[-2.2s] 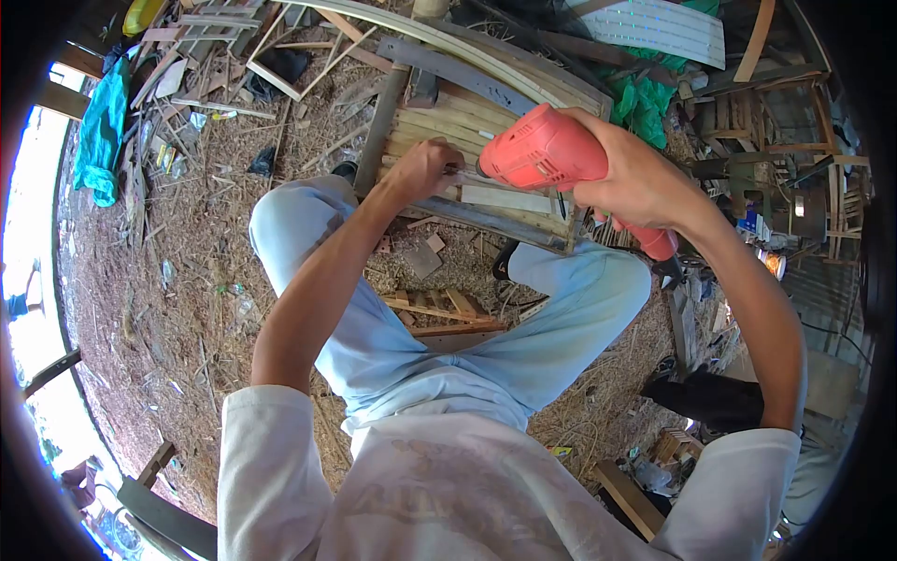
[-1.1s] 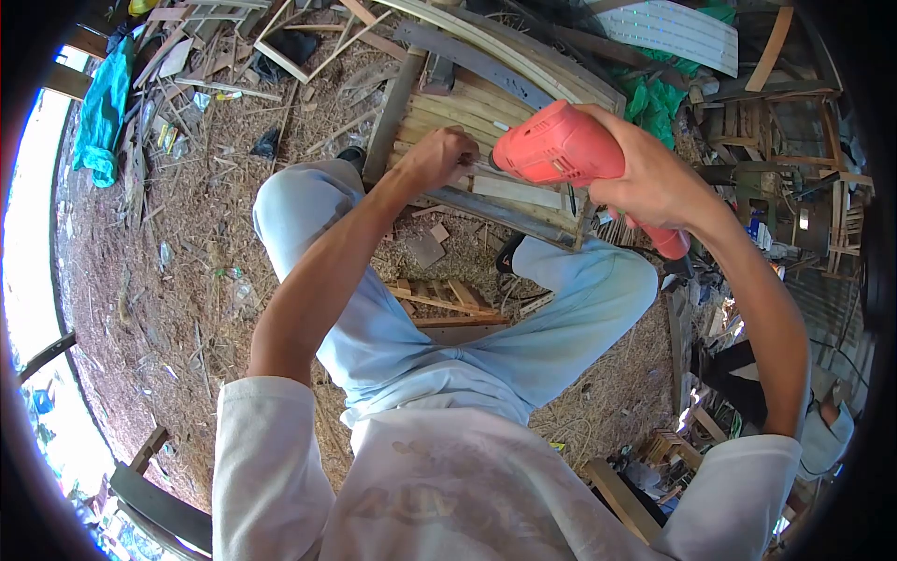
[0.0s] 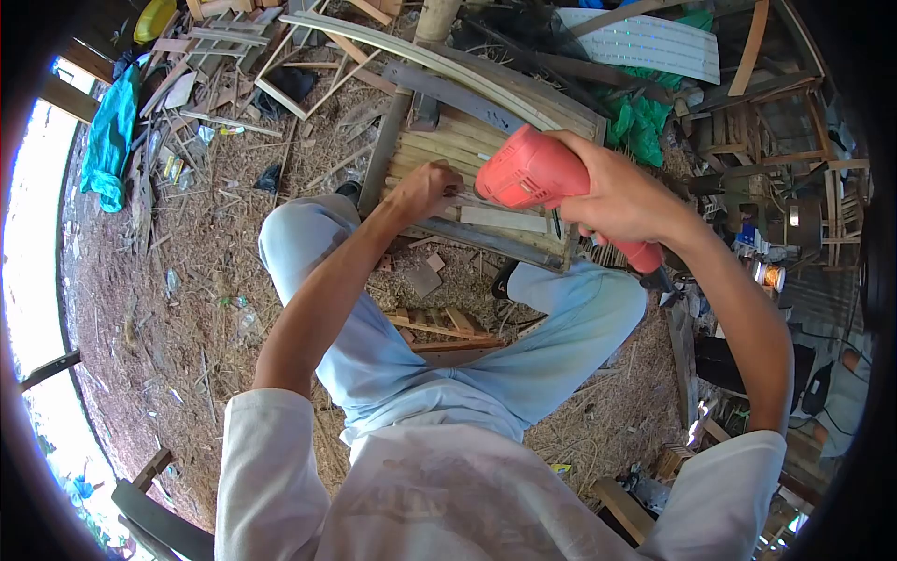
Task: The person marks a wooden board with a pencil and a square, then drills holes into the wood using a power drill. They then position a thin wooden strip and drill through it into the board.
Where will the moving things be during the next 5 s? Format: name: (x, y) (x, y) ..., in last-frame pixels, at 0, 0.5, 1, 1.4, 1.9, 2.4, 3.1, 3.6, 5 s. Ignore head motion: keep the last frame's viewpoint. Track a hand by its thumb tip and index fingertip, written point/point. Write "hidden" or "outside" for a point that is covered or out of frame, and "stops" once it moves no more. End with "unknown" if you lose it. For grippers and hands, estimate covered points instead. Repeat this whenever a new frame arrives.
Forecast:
red power drill: (538, 170) (581, 187) (573, 186) (568, 181) (565, 178) stops
right hand: (573, 206)/(546, 146) (606, 226)/(592, 153) (600, 226)/(585, 156) (595, 220)/(582, 152) (588, 216)/(578, 153) (594, 221)/(579, 152) (589, 216)/(578, 153) (588, 215)/(576, 153) (582, 210)/(570, 156)

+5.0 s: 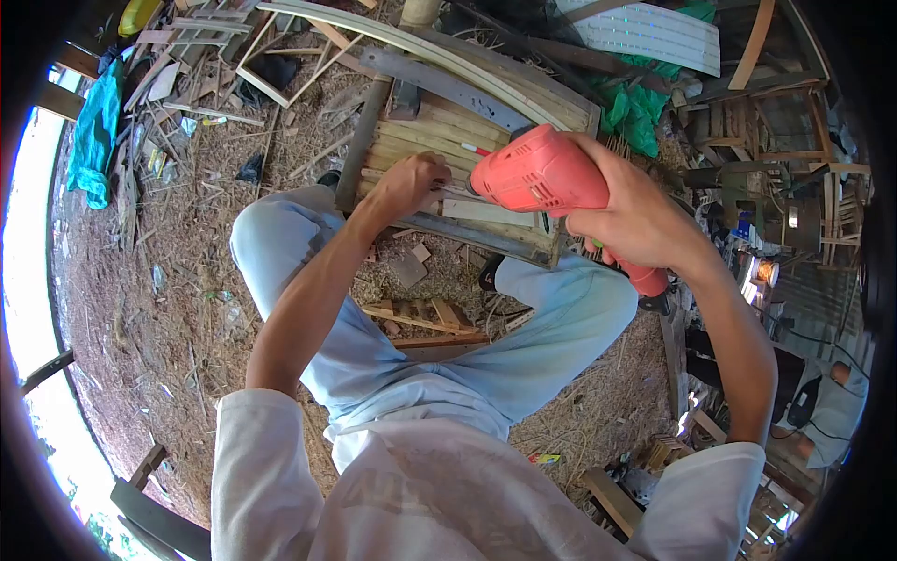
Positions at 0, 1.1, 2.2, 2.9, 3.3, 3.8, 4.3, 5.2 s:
red power drill: (547, 174) (530, 197) (524, 183) (518, 178) (522, 177) (555, 173) (577, 193) (558, 186)
right hand: (570, 213)/(558, 152) (562, 241)/(543, 161) (560, 228)/(539, 141) (553, 218)/(527, 145) (556, 217)/(533, 142) (591, 226)/(572, 142) (602, 242)/(596, 160) (591, 234)/(579, 160)

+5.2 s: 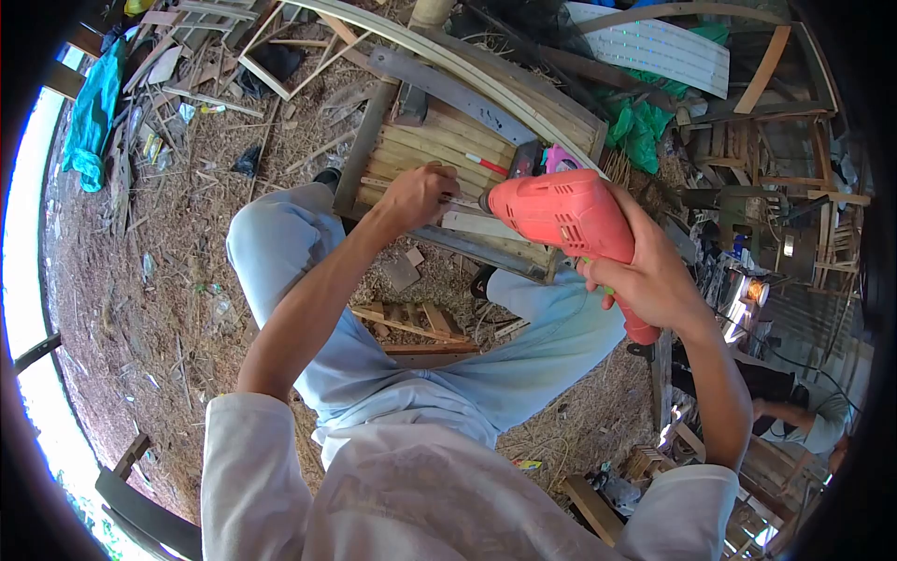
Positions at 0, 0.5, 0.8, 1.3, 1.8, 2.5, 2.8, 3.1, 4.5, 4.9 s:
red power drill: (566, 213) (567, 214) (569, 214) (568, 214) (566, 218) (566, 216) (560, 215) (554, 211) (542, 205) (539, 206)
right hand: (595, 266)/(589, 187) (594, 268)/(587, 186) (590, 264)/(586, 184) (593, 267)/(587, 187) (591, 270)/(586, 191) (587, 265)/(585, 189) (579, 266)/(578, 193) (573, 259)/(570, 180) (571, 252)/(556, 170) (572, 255)/(554, 174)

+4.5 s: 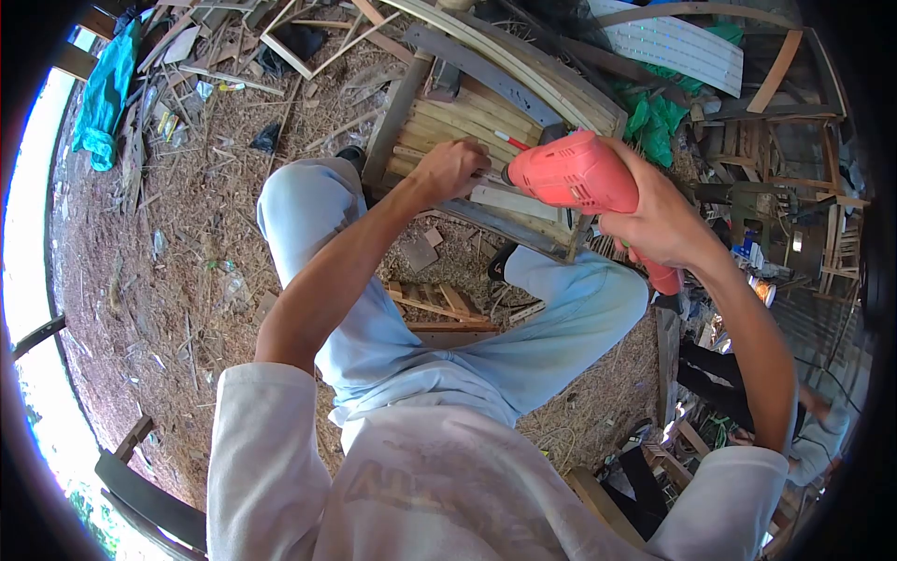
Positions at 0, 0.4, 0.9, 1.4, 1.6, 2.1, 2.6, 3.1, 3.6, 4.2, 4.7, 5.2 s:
red power drill: (579, 174) (576, 174) (571, 177) (581, 173) (588, 175) (573, 174) (619, 184) (619, 192) (613, 191) (606, 179) stops
right hand: (607, 218)/(591, 143) (607, 221)/(589, 146) (600, 215)/(583, 146) (611, 216)/(593, 147) (619, 223)/(603, 154) (602, 216)/(585, 146) (648, 233)/(640, 147) (641, 239)/(640, 163) (634, 239)/(631, 167) (628, 225)/(623, 156) (620, 225)/(618, 155) (619, 225)/(615, 157)

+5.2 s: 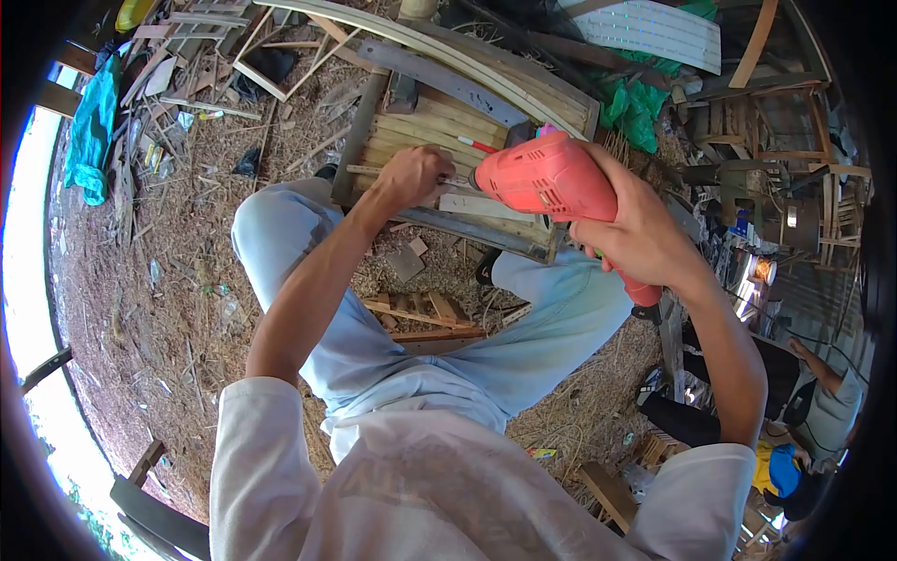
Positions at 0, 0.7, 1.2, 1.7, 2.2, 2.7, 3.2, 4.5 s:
red power drill: (552, 178) (547, 176) (545, 171) (535, 170) (540, 172) (535, 174) (534, 174) (530, 179)
right hand: (576, 224)/(569, 152) (581, 220)/(561, 143) (582, 212)/(556, 138) (574, 212)/(545, 134) (573, 214)/(550, 143) (570, 214)/(547, 144) (575, 221)/(548, 144) (565, 217)/(540, 141)

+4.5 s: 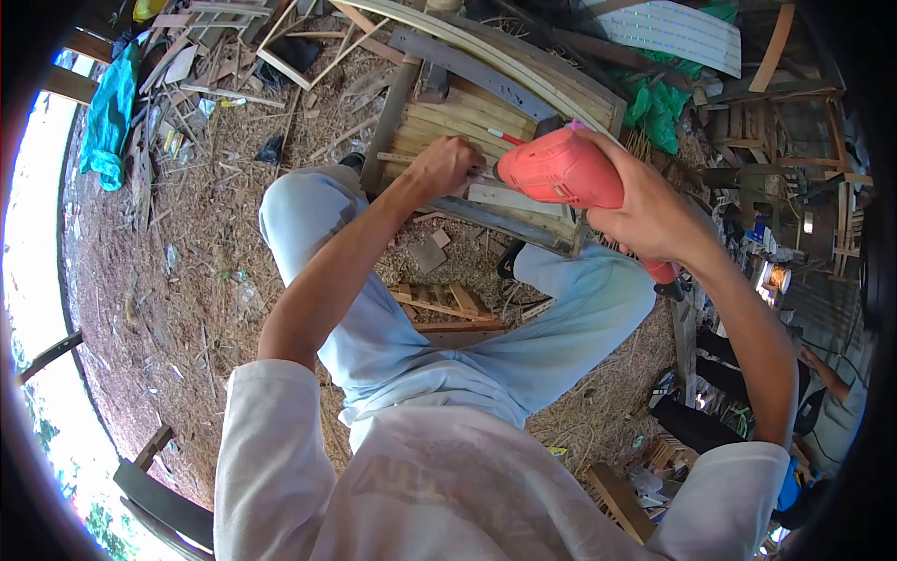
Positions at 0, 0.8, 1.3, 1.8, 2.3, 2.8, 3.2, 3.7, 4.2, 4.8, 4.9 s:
red power drill: (565, 170) (613, 175) (602, 176) (599, 174) (596, 175) (586, 174) (581, 177) stops
right hand: (599, 208)/(575, 133) (642, 224)/(629, 145) (628, 221)/(616, 145) (627, 219)/(614, 148) (622, 213)/(612, 144) (616, 217)/(598, 143) (614, 218)/(590, 133) (613, 218)/(589, 136) (610, 213)/(588, 140) stops

